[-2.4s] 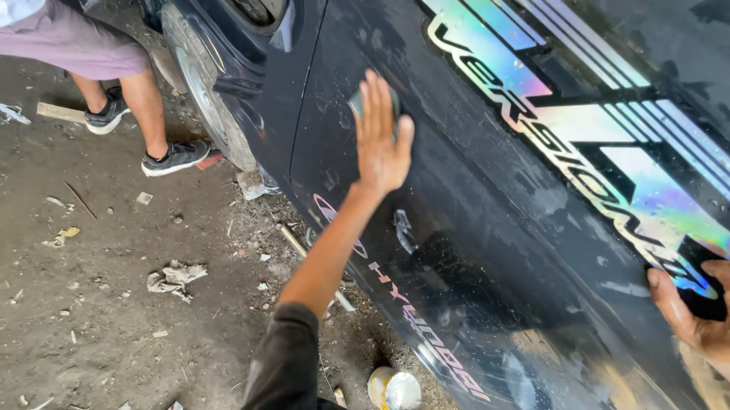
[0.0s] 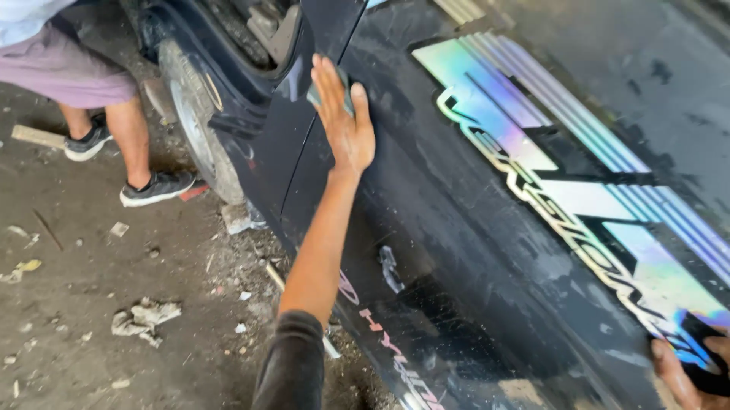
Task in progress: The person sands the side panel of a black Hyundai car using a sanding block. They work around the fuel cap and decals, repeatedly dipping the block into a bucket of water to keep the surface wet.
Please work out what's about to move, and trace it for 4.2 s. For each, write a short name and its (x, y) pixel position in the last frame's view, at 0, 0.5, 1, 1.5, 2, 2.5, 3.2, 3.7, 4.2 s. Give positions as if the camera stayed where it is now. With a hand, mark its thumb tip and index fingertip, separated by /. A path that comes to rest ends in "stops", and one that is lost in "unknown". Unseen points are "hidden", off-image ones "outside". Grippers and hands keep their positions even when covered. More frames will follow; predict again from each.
dark gray-green sandpaper block: (330, 89) (373, 148) (405, 199) (473, 279) (560, 367) outside outside outside outside
left hand: (359, 88)/(323, 59) (408, 152)/(375, 121) (438, 213)/(409, 178) (500, 298)/(476, 253) outside/(585, 366) outside (500, 305)/(516, 301) (478, 306)/(488, 300) (466, 311)/(472, 306)

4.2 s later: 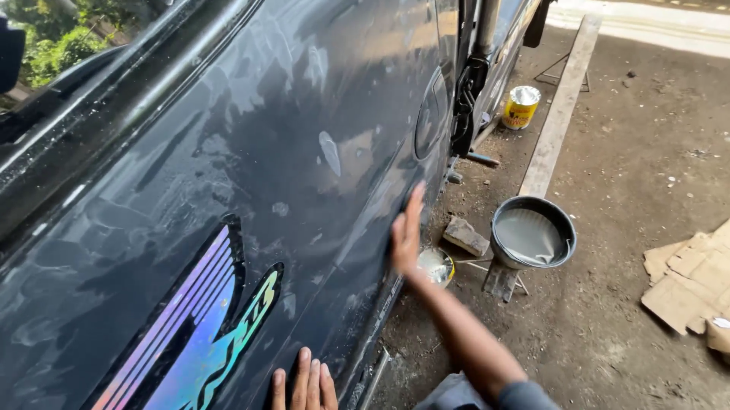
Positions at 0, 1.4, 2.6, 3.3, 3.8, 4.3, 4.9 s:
dark gray-green sandpaper block: (409, 205) (446, 188) (439, 179) (390, 241) (427, 185) (412, 162) (451, 251)
left hand: (325, 370)/(317, 364) (336, 357)/(327, 349) (288, 397)/(308, 402) (309, 409)/(279, 407) (311, 390)/(281, 390) (390, 379)/(375, 380) (462, 256)/(422, 251)
right hand: (399, 218)/(420, 188) (441, 181)/(440, 184) (436, 166)/(435, 162) (382, 261)/(398, 224) (410, 190)/(426, 166) (412, 167)/(413, 151) (457, 247)/(448, 238)

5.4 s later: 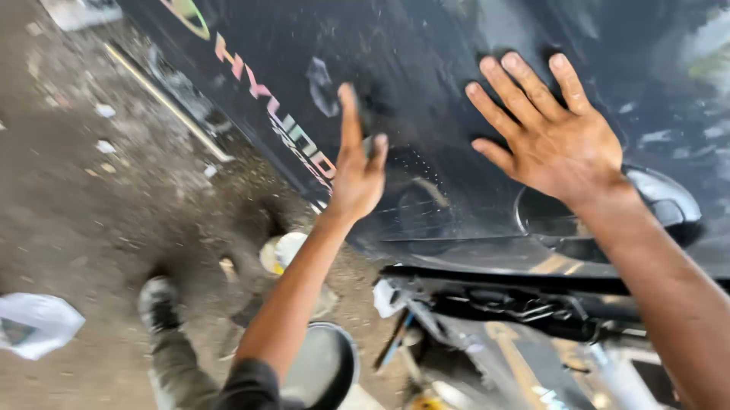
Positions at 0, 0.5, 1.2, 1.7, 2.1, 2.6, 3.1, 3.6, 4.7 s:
dark gray-green sandpaper block: (360, 120) (375, 93) (427, 183) (386, 143) (410, 172) (392, 101) (417, 162) (411, 218) (314, 96)
left hand: (385, 143)/(346, 95) (413, 127)/(379, 86) (456, 199)/(429, 161) (414, 152)/(382, 118) (429, 191)/(412, 150) (419, 130)/(403, 85) (441, 177)/(423, 140) (428, 235)/(414, 206) (337, 104)/(301, 87)
right hand: (475, 141)/(473, 81) (464, 154)/(476, 81) (471, 147)/(491, 79) (466, 150)/(494, 85) (480, 155)/(520, 93) (482, 156)/(523, 96) (485, 151)/(522, 87) (489, 138)/(524, 75) (494, 129)/(524, 59)

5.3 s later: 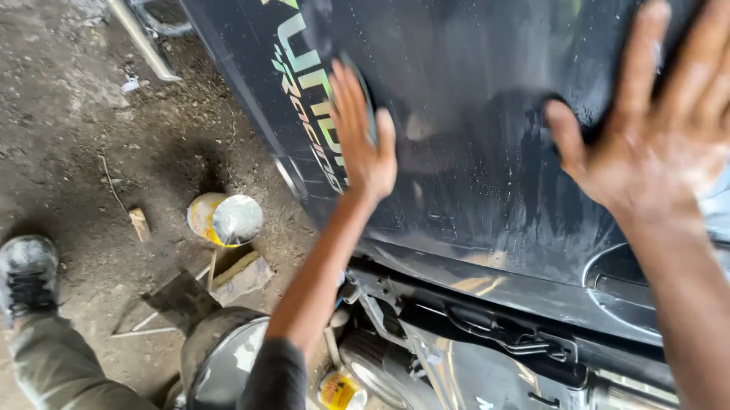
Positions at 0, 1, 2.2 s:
dark gray-green sandpaper block: (359, 97) (407, 141) (459, 71)
left hand: (384, 114)/(344, 72) (440, 168)/(399, 123) (494, 103)/(463, 51)
right hand: (557, 111)/(657, 18) (675, 289)/outside (642, 304)/(609, 237)

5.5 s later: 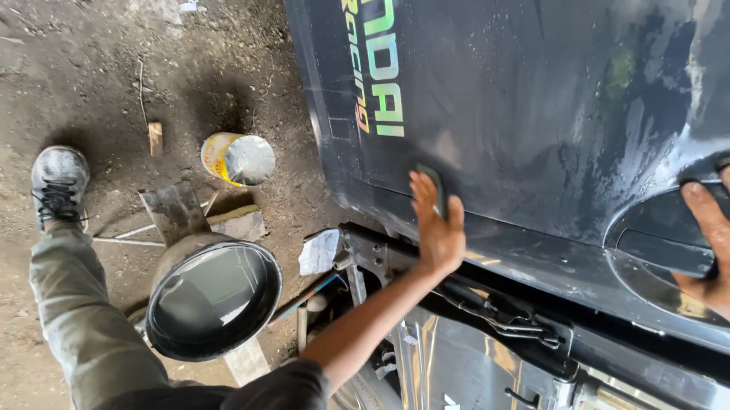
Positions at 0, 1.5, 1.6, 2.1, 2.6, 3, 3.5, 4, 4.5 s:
dark gray-green sandpaper block: (430, 190) (582, 259) (599, 207) (462, 77) (442, 147) (373, 142) (419, 196) (377, 164) (378, 136)
left hand: (454, 194)/(417, 173) (571, 274)/(607, 227) (572, 246)/(618, 190) (500, 140)/(475, 87) (468, 171)/(433, 132) (390, 145)/(356, 130) (439, 196)/(398, 178) (394, 164)/(369, 159) (394, 136)/(363, 119)
right hand: (671, 269)/(695, 196) (653, 282)/(653, 210) (656, 286)/(652, 213) (687, 300)/(683, 221) (670, 285)/(689, 219) (646, 288)/(674, 227) (664, 278)/(684, 211) (672, 288)/(701, 215) (676, 268)/(706, 202)

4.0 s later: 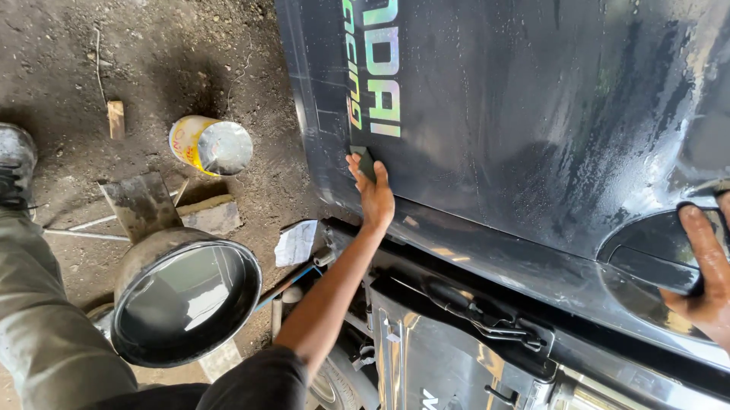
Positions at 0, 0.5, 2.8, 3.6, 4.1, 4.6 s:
dark gray-green sandpaper block: (363, 163) (364, 135) (410, 162) (360, 29) (376, 45) (408, 107)
left hand: (380, 163)/(354, 157) (381, 135)/(346, 118) (428, 172)/(386, 157) (397, 67)/(356, 31) (401, 97)/(367, 48) (433, 146)/(394, 93)
right hand: (659, 281)/(690, 212) (662, 261)/(694, 198) unknown

